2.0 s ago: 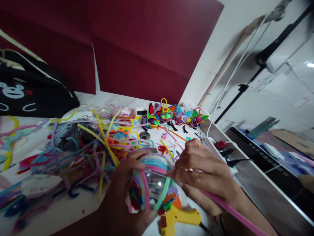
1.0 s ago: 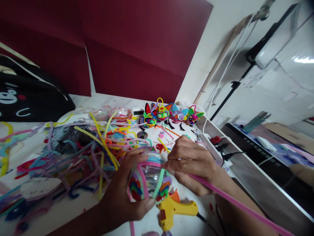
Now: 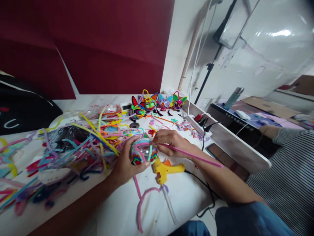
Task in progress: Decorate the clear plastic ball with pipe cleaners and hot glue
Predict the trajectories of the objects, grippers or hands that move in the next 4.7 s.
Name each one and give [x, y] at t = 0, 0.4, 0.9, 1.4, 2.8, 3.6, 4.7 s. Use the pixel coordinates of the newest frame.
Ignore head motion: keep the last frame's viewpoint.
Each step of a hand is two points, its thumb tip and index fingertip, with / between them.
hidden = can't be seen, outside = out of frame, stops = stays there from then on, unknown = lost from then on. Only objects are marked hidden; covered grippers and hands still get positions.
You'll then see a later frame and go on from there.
clear plastic ball decorated with pipe cleaners: [143, 153] [144, 158] [144, 161] stops
long pink pipe cleaner: [183, 152] [181, 158] [182, 167] [185, 170] [170, 178] [152, 185] [143, 188]
left hand: [147, 160]/[139, 138] [147, 166]/[140, 143] [147, 168]/[146, 153] [147, 170]/[146, 157] [145, 169]/[147, 160] [145, 169]/[147, 159] [144, 166]/[148, 158]
right hand: [155, 147]/[152, 149] [155, 152]/[151, 156] [155, 156]/[154, 161] [154, 156]/[150, 161] [150, 159]/[150, 160] [152, 165]/[150, 171] [149, 173]/[147, 169]

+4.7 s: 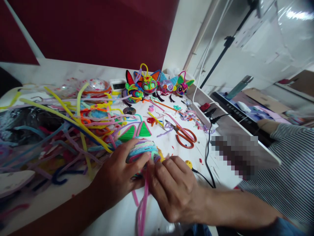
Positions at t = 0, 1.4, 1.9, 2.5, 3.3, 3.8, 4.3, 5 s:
long pink pipe cleaner: [145, 203] [160, 208] [161, 207] [163, 213] [164, 219] [165, 219] [166, 221] [166, 215]
right hand: [153, 182]/[148, 173] [154, 186]/[150, 180] [154, 187]/[149, 179] [155, 190]/[149, 179] [154, 191]/[150, 181] [154, 191]/[150, 181] [154, 189]/[151, 180] [156, 191]/[151, 182]

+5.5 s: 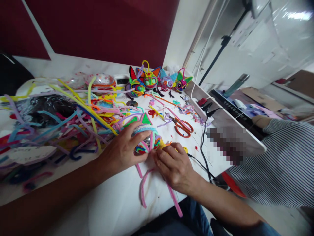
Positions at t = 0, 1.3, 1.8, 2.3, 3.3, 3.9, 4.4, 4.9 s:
clear plastic ball decorated with pipe cleaners: [147, 142] [147, 140] [147, 139] [147, 139] [146, 135] [146, 130] [146, 127] [146, 126]
long pink pipe cleaner: [166, 177] [167, 174] [165, 173] [164, 172] [153, 167] [157, 159] [161, 152] [159, 147]
left hand: [145, 147]/[150, 134] [144, 145]/[151, 131] [143, 144]/[150, 130] [144, 143]/[150, 130] [145, 139]/[148, 128] [150, 131]/[146, 122] [152, 126]/[149, 120] [151, 124]/[149, 117]
right hand: [154, 159]/[151, 156] [155, 155]/[154, 155] [154, 156]/[154, 156] [154, 156]/[153, 156] [159, 156]/[155, 153] [186, 159]/[181, 153] [178, 153]/[174, 149] [175, 152]/[169, 148]

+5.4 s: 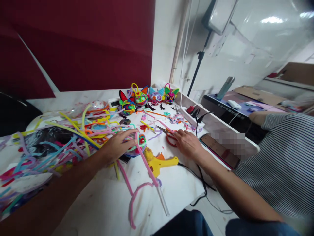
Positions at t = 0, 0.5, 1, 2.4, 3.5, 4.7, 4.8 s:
long pink pipe cleaner: [146, 164] [147, 165] [148, 164] [149, 160] [150, 158] [150, 164] [151, 164]
red-handled scissors: [170, 136] [168, 134] [169, 133] [157, 148] [154, 147] stops
right hand: [175, 141]/[172, 136] [170, 141]/[169, 136] [171, 140]/[171, 133] [159, 149]/[157, 143] [155, 149]/[153, 143] [154, 151]/[151, 143] [154, 151]/[151, 143]

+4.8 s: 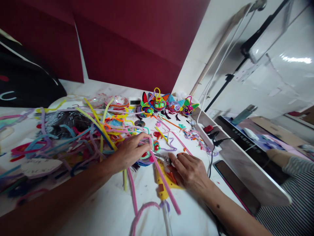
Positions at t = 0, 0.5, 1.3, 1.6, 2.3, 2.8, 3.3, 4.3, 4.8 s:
long pink pipe cleaner: [163, 180] [161, 183] [173, 155] [174, 156] [152, 202] stops
red-handled scissors: [169, 163] [168, 164] [169, 163] [169, 160] [172, 165] [170, 166] [171, 169] [190, 157] [190, 157]
right hand: [171, 166]/[169, 156] [168, 164]/[169, 157] [170, 162]/[168, 157] [171, 159]/[169, 155] [172, 165]/[172, 163] [175, 165]/[170, 167] [175, 171]/[169, 166] [160, 156]/[162, 158] [153, 153]/[158, 156]

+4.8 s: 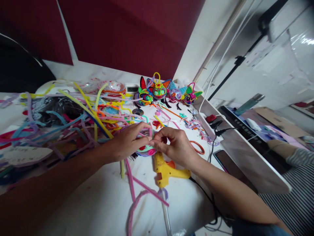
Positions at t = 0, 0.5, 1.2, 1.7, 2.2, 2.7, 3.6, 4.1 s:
left hand: [150, 138]/[151, 133] [148, 141]/[151, 132] [147, 143]/[152, 130] [148, 143]/[152, 130] [147, 144]/[152, 130] [149, 144]/[151, 124] unknown
right hand: [150, 142]/[156, 146] [150, 147]/[154, 146] [153, 146]/[156, 148] [154, 147]/[156, 149] [162, 144]/[162, 147] [161, 148]/[162, 137] [164, 151]/[159, 130] [150, 133]/[148, 134]

